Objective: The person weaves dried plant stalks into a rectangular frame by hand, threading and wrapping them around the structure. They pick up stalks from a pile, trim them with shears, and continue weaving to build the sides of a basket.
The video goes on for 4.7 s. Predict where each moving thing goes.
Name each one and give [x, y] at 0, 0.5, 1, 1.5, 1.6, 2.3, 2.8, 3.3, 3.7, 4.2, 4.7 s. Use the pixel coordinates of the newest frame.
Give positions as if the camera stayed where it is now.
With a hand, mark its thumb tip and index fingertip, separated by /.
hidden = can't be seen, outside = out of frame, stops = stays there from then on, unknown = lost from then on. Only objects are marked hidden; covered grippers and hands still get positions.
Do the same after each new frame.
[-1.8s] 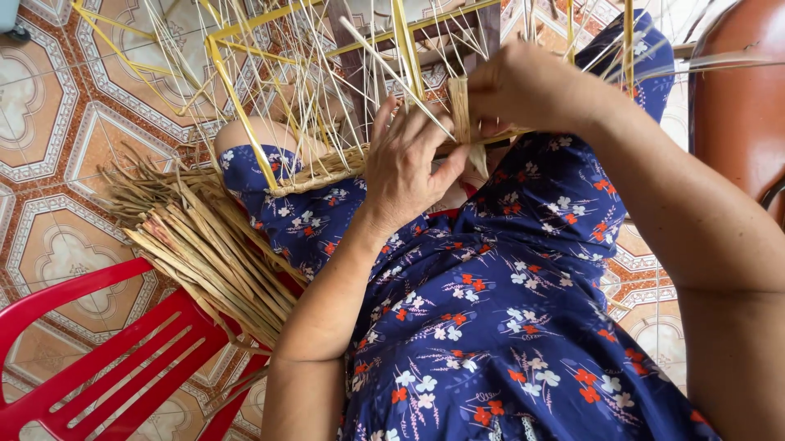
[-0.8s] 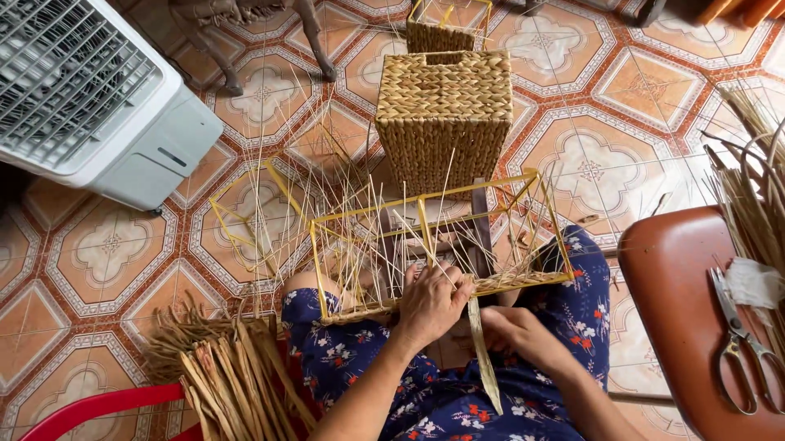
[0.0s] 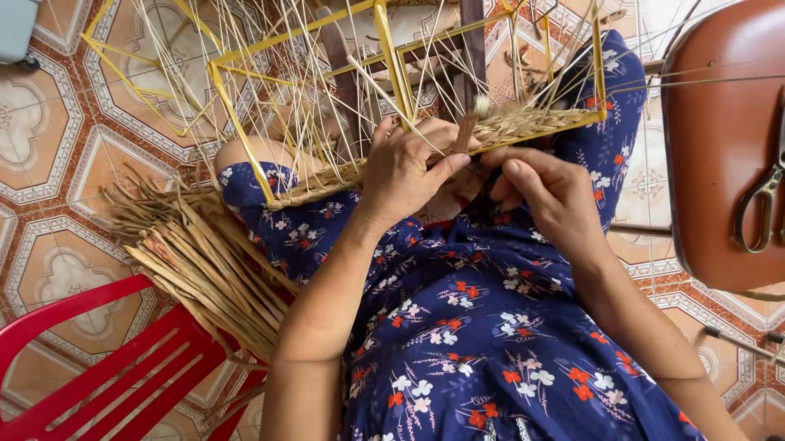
flat dried plant stalk: [467, 129] [467, 66] [472, 83] [476, 100] [478, 100] [478, 107] [477, 113] [478, 115] [473, 115] [517, 197] [499, 174]
left hand: [468, 164]/[463, 144] [466, 125]/[456, 149] [469, 133]/[472, 138] [476, 157]/[466, 147] [481, 153]/[460, 145] [476, 157]/[454, 138] [474, 163]/[459, 133] [462, 159]/[455, 140] [465, 146]/[449, 151] [471, 141]/[461, 150] [469, 156]/[480, 135]
right hand: [514, 166]/[488, 181] [479, 154]/[478, 142] [488, 46]/[471, 35] [479, 68]/[475, 80] [476, 74]/[472, 80] [484, 84]/[476, 73] [491, 97]/[473, 76] [494, 129]/[490, 116] [524, 143]/[534, 144] [560, 262]/[545, 269] [513, 186]/[505, 207]

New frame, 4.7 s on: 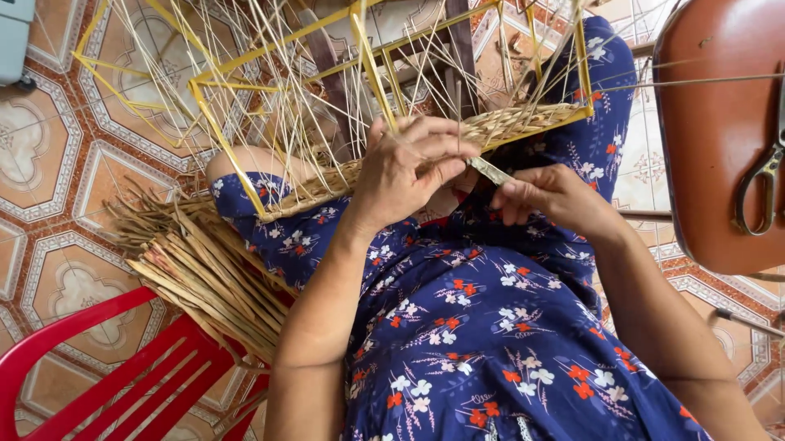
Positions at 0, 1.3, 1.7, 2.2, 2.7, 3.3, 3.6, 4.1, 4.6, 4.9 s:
flat dried plant stalk: [493, 173] [467, 100] [468, 107] [466, 119] [471, 131] [473, 148] [533, 171] [456, 69] [467, 67] [458, 68]
left hand: [459, 159]/[469, 136] [458, 143]/[435, 135] [465, 168]/[436, 135] [466, 153]/[454, 140] [473, 158]/[456, 132] [469, 136]/[448, 135] [473, 145]/[470, 143] [468, 132]/[454, 140] [472, 127]/[468, 130] [468, 125]/[458, 134]
right hand: [507, 184]/[500, 206] [481, 57]/[470, 54] [465, 88]/[459, 76] [466, 88]/[464, 79] [474, 121]/[475, 110] [492, 172]/[487, 200] [607, 195]/[588, 239] [524, 138]/[508, 114] [499, 67]/[484, 27] [492, 58]/[485, 24]

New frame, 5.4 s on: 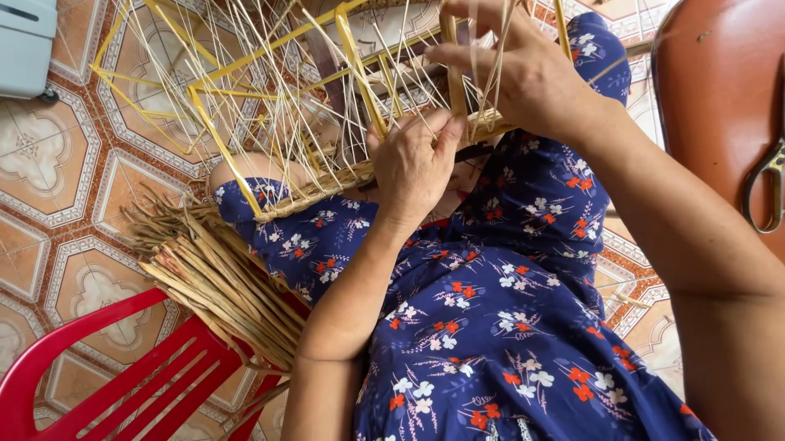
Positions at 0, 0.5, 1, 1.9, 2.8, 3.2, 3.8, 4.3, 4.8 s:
flat dried plant stalk: [454, 67] [475, 101] [468, 113] [474, 126] [481, 200] [465, 88] [459, 73] [469, 110] [472, 118]
left hand: [459, 120]/[452, 127] [479, 148]/[465, 132] [477, 148]/[459, 120] [458, 145]/[456, 138] [467, 142]/[464, 142] [479, 140]/[459, 138] [469, 125]/[454, 128] [455, 161]/[427, 119] [478, 150]/[446, 115]
right hand: [463, 74]/[438, 42] [481, 82]/[467, 67] [479, 109]/[487, 85] [508, 118]/[516, 104] [500, 251]/[506, 271] [538, 141]/[517, 146] [501, 66]/[482, 42] [472, 87]/[462, 73] [479, 98]/[469, 85]

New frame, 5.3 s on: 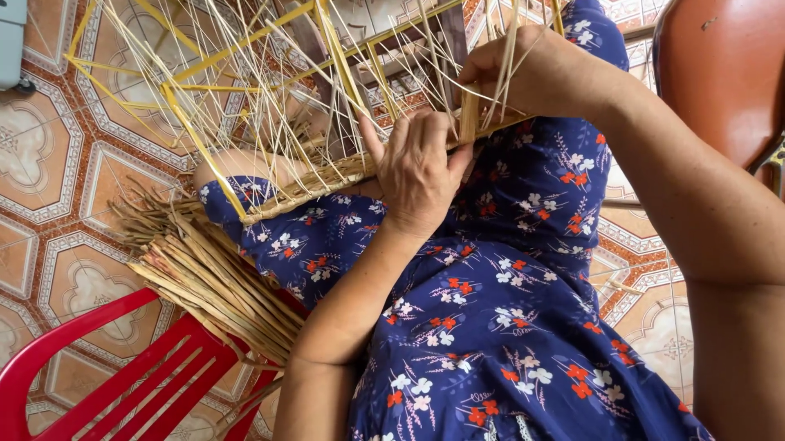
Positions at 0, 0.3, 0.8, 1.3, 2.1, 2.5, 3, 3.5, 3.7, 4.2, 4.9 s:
flat dried plant stalk: [469, 116] [473, 117] [469, 118] [513, 158] [453, 77] [473, 79] [475, 122] [478, 126] [477, 123] [477, 124] [487, 132]
left hand: [468, 145]/[449, 127] [471, 142]/[454, 128] [466, 129]/[455, 137] [462, 130]/[453, 128] [469, 112]/[464, 110] [467, 114]/[443, 54] [488, 152]/[461, 123] [485, 148]/[463, 115] [483, 147]/[460, 112] [487, 145]/[463, 110] [479, 134]/[467, 133]
right hand: [475, 93]/[466, 83] [473, 111]/[472, 96] [516, 138]/[509, 150] [556, 185]/[553, 209] [502, 130]/[504, 120] [492, 100]/[470, 76] [490, 104]/[481, 97] [491, 116]/[486, 101] [491, 107]/[489, 96] [484, 121]/[490, 102] [505, 109]/[500, 103]

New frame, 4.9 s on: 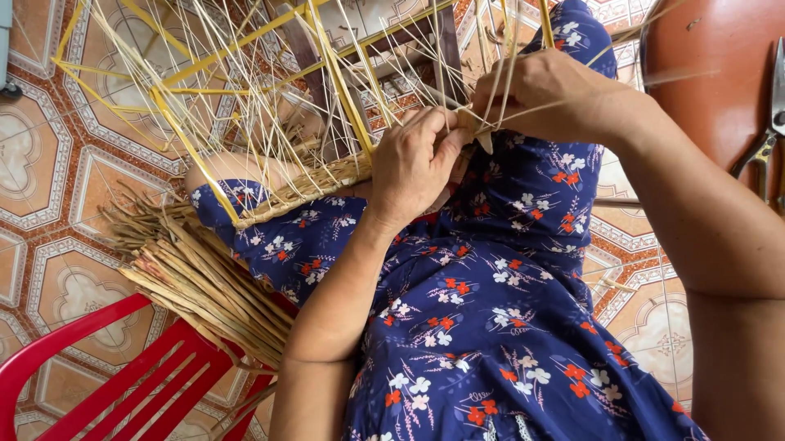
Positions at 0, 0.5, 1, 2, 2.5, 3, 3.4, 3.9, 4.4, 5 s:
flat dried plant stalk: [476, 130] [483, 136] [497, 162] [472, 103] [476, 123] [472, 130] [470, 129] [482, 135] [484, 134] [503, 148]
left hand: [467, 132]/[456, 131] [466, 128]/[453, 129] [470, 125]/[471, 129] [468, 106]/[463, 119] [488, 153]/[461, 130] [482, 144]/[457, 114] [481, 135]/[455, 123] [477, 136]/[452, 130] [478, 129]/[463, 132] [478, 145]/[475, 135]
right hand: [493, 107]/[488, 101] [487, 151]/[489, 151] [515, 182]/[512, 209] [506, 88]/[478, 69] [491, 106]/[477, 92] [476, 117]/[480, 103] [487, 120]/[484, 112] [490, 128]/[492, 124] [488, 151]/[471, 162] [531, 161]/[531, 184]

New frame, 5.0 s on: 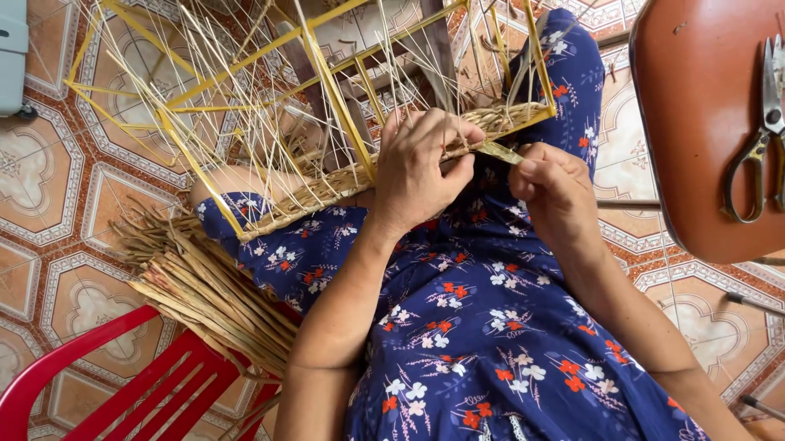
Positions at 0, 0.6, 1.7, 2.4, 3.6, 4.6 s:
flat dried plant stalk: [497, 151] [466, 101] [466, 125] [477, 132] [484, 126] hidden
left hand: [472, 148]/[468, 138] [472, 123]/[456, 138] [491, 143]/[462, 110] [487, 139]/[467, 114] [484, 145]/[481, 120] [476, 114]/[465, 116]
right hand: [525, 163]/[526, 185] [530, 100]/[510, 83] [487, 113]/[477, 107] [482, 122]/[488, 118] [492, 134]/[492, 149] [480, 126]/[492, 117]

